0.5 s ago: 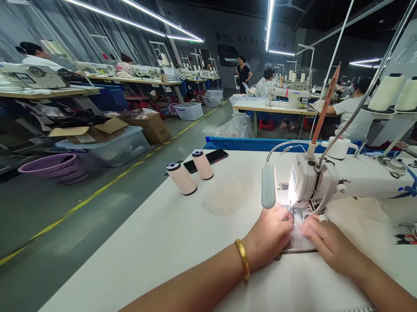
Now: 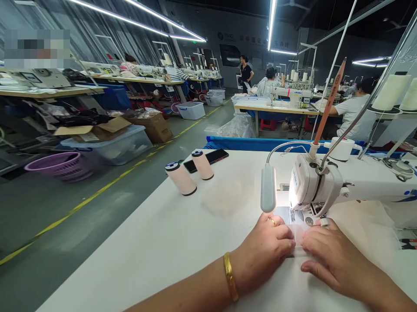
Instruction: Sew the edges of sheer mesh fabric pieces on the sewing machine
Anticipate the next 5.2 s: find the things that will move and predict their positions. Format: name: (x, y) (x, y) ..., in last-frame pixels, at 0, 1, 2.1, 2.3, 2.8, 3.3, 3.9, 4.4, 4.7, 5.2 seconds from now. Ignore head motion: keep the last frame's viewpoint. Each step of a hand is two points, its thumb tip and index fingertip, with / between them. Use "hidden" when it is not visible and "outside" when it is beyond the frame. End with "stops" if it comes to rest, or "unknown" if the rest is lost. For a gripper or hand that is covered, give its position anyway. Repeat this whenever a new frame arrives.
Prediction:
sheer pale pink mesh fabric piece: (298, 236) (294, 235) (293, 228) (293, 230) (294, 233) (295, 232) (293, 231) (292, 223) (292, 217) (290, 217)
left hand: (290, 244)/(295, 252) (287, 230)/(291, 237) (290, 231)/(279, 225) (292, 251)/(282, 251) (288, 245)/(286, 248) (289, 242)/(294, 247) (290, 248)/(295, 256) (286, 238)/(291, 243) (286, 225)/(288, 234) (279, 231)/(278, 235)
right hand: (301, 263)/(306, 259) (301, 243)/(298, 243) (305, 240)/(295, 230) (307, 242)/(295, 232) (311, 240)/(295, 241) (311, 240)/(298, 245) (311, 240)/(296, 240) (308, 231)/(294, 229) (306, 229)/(294, 217) (306, 230)/(295, 220)

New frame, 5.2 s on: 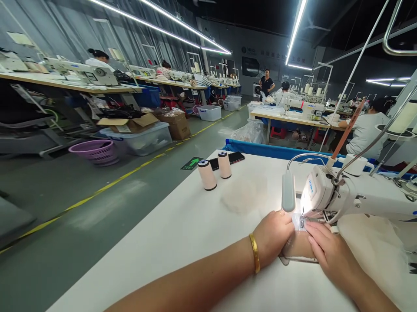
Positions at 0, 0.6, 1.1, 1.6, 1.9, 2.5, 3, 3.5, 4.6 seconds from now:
sheer pale pink mesh fabric piece: (298, 223) (282, 264) (287, 273) (295, 271) (294, 275) (294, 293) (297, 294) (290, 279) (296, 280)
left hand: (287, 234)/(287, 238) (271, 248)/(265, 250) (292, 249)/(282, 249) (312, 251)/(298, 255) (314, 256)/(296, 260) (315, 294)/(299, 291) (323, 281)/(305, 285) (306, 233)/(288, 244) (314, 260)/(292, 267)
right hand: (313, 237)/(303, 226) (302, 247)/(299, 261) (306, 249)/(310, 266) (312, 236)/(306, 243) (305, 240)/(312, 249) (319, 264)/(316, 282) (320, 271)/(315, 265) (304, 268)/(306, 282) (321, 251)/(320, 265)

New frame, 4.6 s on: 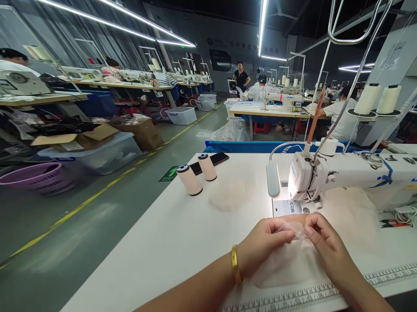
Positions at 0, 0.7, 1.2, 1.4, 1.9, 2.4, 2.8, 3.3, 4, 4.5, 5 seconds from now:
left hand: (302, 234)/(285, 246) (305, 235)/(295, 247) (296, 222)/(289, 236) (300, 228)/(298, 237) (297, 224)/(293, 237) (300, 229)/(289, 236) (295, 223)/(284, 231) (299, 232)/(289, 240) (298, 246)/(285, 250) (297, 247)/(285, 249) (306, 251)/(294, 254)
right hand: (307, 226)/(308, 239) (309, 239)/(302, 225) (300, 229)/(298, 222) (300, 230)/(299, 223) (304, 228)/(301, 222) (302, 232)/(300, 220) (307, 232)/(302, 224) (303, 235)/(299, 238) (298, 233)/(306, 241) (298, 238)/(305, 249) (314, 234)/(314, 245)

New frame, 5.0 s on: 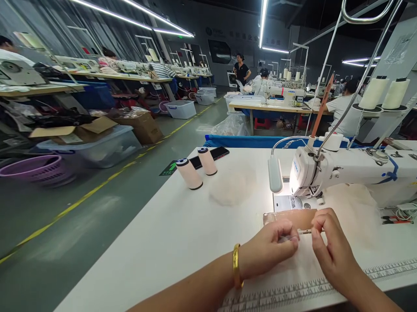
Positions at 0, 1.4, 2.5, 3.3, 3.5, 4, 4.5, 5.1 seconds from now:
sheer pale pink mesh fabric piece: (287, 253) (287, 246) (290, 253) (290, 250) (290, 250) (282, 242) (294, 246) (306, 250)
left hand: (307, 246)/(294, 248) (286, 208)/(279, 223) (297, 216)/(284, 227) (302, 228)/(290, 225) (300, 226)/(289, 227) (295, 218)/(289, 227) outside (306, 244)/(294, 226)
right hand: (314, 229)/(315, 240) (294, 235)/(299, 244) (303, 232)/(297, 243) (300, 222)/(304, 239) (308, 218)/(311, 234) outside outside/(287, 302) (327, 237)/(319, 237)

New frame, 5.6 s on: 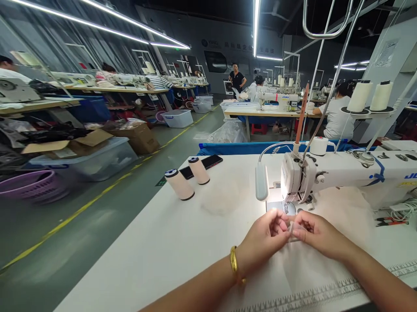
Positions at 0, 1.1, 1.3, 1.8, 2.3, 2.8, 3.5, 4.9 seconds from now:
sheer pale pink mesh fabric piece: (297, 253) (301, 258) (300, 259) (299, 261) (299, 258) (298, 252) (295, 245) (289, 238)
left hand: (295, 237)/(288, 226) (299, 232)/(289, 241) (300, 232)/(293, 232) (299, 233)/(290, 235) (284, 229)/(280, 240) (281, 228)/(280, 240) (284, 229)/(285, 236) (282, 229)/(288, 227)
right hand: (290, 231)/(298, 235) (291, 230)/(297, 236) (291, 230)/(296, 237) (292, 231)/(298, 238) (293, 227)/(298, 232) (294, 220)/(291, 220) (300, 218)/(300, 223) (292, 259)/(289, 241)

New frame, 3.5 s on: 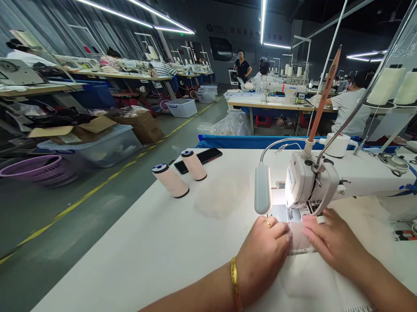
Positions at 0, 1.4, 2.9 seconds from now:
sheer pale pink mesh fabric piece: (301, 260) (294, 250) (295, 238)
left hand: (289, 239)/(289, 247) (286, 238)/(292, 236) (288, 236)/(293, 241)
right hand: (307, 227)/(306, 233) (296, 276)/(294, 254) (301, 254)/(303, 251)

